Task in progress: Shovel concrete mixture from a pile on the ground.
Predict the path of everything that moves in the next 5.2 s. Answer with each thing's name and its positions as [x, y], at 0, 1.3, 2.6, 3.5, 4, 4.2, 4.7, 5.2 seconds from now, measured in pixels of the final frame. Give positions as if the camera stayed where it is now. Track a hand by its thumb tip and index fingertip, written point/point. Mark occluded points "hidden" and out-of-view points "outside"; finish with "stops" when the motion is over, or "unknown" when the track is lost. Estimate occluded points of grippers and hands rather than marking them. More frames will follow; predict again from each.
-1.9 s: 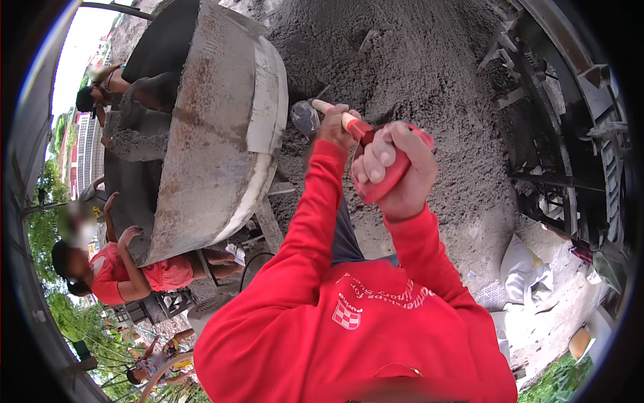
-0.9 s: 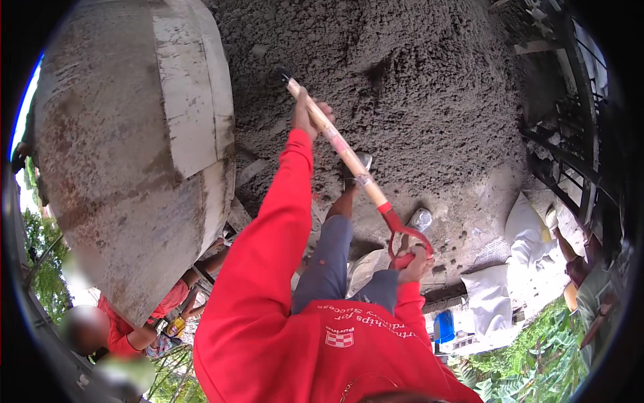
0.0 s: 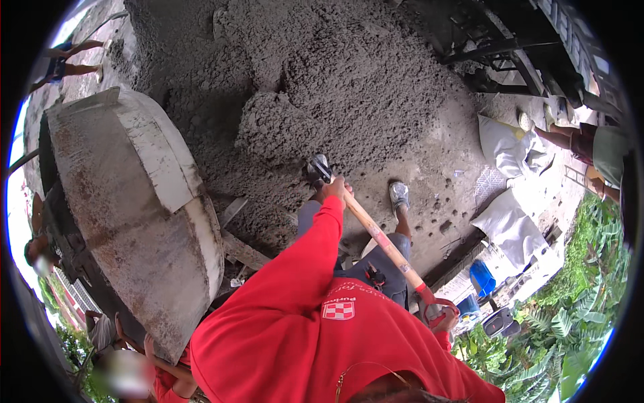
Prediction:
shovel with wooden shaft and red handle: [357, 210] [323, 220] [285, 170] [362, 210] [390, 206] [391, 219] [310, 208] [280, 186]
left hand: [342, 175]/[341, 180] [334, 189]/[335, 190] [262, 155]/[275, 158] [344, 185]/[342, 188] [372, 192]/[373, 194] [361, 192]/[363, 193] [327, 176]/[328, 178] [281, 178]/[299, 176]
right hand: [447, 307]/[445, 303] [453, 248]/[450, 257] [390, 212]/[391, 212] [464, 275]/[465, 276] [498, 257]/[497, 256] [521, 261]/[523, 266] [476, 235]/[467, 248] [378, 202]/[379, 204]

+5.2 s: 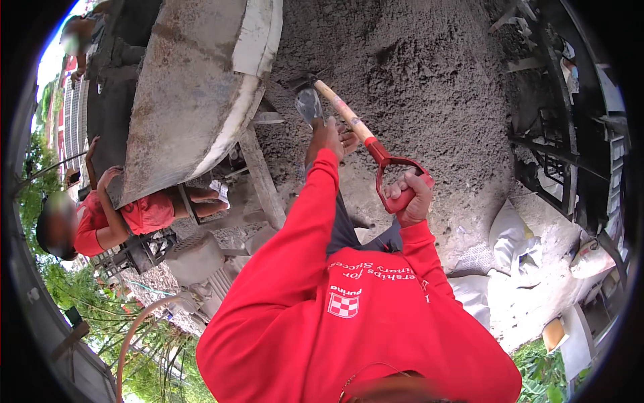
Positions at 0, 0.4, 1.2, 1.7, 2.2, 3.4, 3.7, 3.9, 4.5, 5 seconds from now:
shovel with wooden shaft and red handle: [342, 109] [350, 124] [348, 174] [401, 167] [392, 220] [334, 120] [356, 135] [351, 138] [356, 195] [433, 215]
left hand: [330, 116]/[344, 126] [318, 120]/[326, 134] [348, 145]/[347, 150] [397, 138]/[385, 137] [381, 186]/[380, 189] [313, 145]/[324, 153] [328, 116]/[334, 130] [329, 105]/[333, 109] [354, 166]/[352, 169] [448, 179]/[442, 185]
right hand: [409, 174]/[409, 177] [427, 208]/[426, 209] [421, 298]/[421, 298] [431, 299]/[431, 304] [466, 325]/[464, 331] [409, 188]/[405, 189] [437, 203]/[436, 205] [426, 215]/[424, 216] [414, 315]/[413, 315] [408, 366]/[405, 361]

